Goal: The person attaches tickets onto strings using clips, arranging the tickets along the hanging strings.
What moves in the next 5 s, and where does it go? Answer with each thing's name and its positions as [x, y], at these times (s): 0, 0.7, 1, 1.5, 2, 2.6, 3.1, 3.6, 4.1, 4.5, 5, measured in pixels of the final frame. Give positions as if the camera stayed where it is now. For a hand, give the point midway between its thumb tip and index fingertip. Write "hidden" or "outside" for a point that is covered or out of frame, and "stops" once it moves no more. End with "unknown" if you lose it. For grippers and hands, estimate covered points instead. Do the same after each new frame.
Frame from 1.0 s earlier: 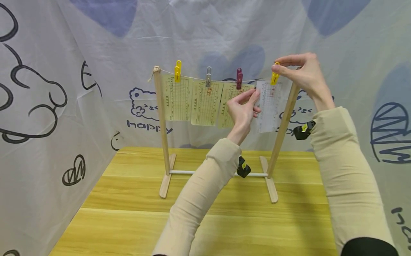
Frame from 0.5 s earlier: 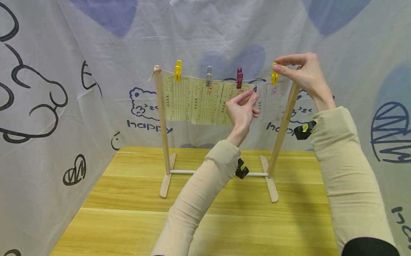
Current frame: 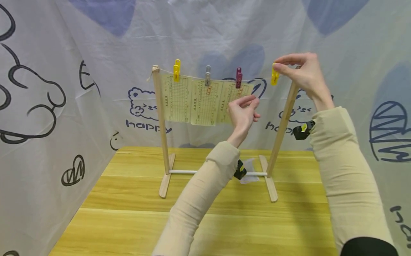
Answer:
white paper ticket: [248, 171] [248, 171] [248, 171] [236, 195] [232, 196] [231, 196] [231, 196] [230, 196] [230, 194] [244, 170] [261, 147]
yellow plastic clip: [275, 75] [273, 84] [273, 84] [273, 84] [273, 84] [272, 84] [270, 93] [279, 88] [291, 81] [299, 78] [301, 69]
left hand: [254, 100] [249, 156] [248, 185] [236, 187] [231, 188] [230, 188] [230, 190] [230, 188] [233, 184] [242, 161] [252, 135]
right hand: [269, 67] [275, 64] [276, 66] [291, 71] [269, 91] [262, 89] [261, 99] [270, 95] [284, 86] [296, 79] [301, 70]

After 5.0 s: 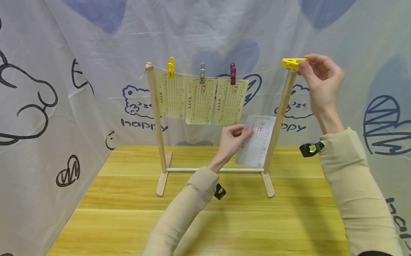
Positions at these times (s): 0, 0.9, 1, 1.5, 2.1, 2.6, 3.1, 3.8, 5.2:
white paper ticket: [256, 141] [263, 113] [262, 112] [263, 108] [263, 106] stops
yellow plastic clip: [294, 63] [281, 53] [279, 53] [275, 60] [270, 63] [271, 66] [272, 68] [272, 70] [270, 73]
left hand: [248, 130] [249, 102] [248, 101] [249, 97] [249, 94] stops
right hand: [294, 64] [279, 48] [277, 49] [272, 55] [267, 57] [266, 60] [265, 61] [265, 63] [264, 67]

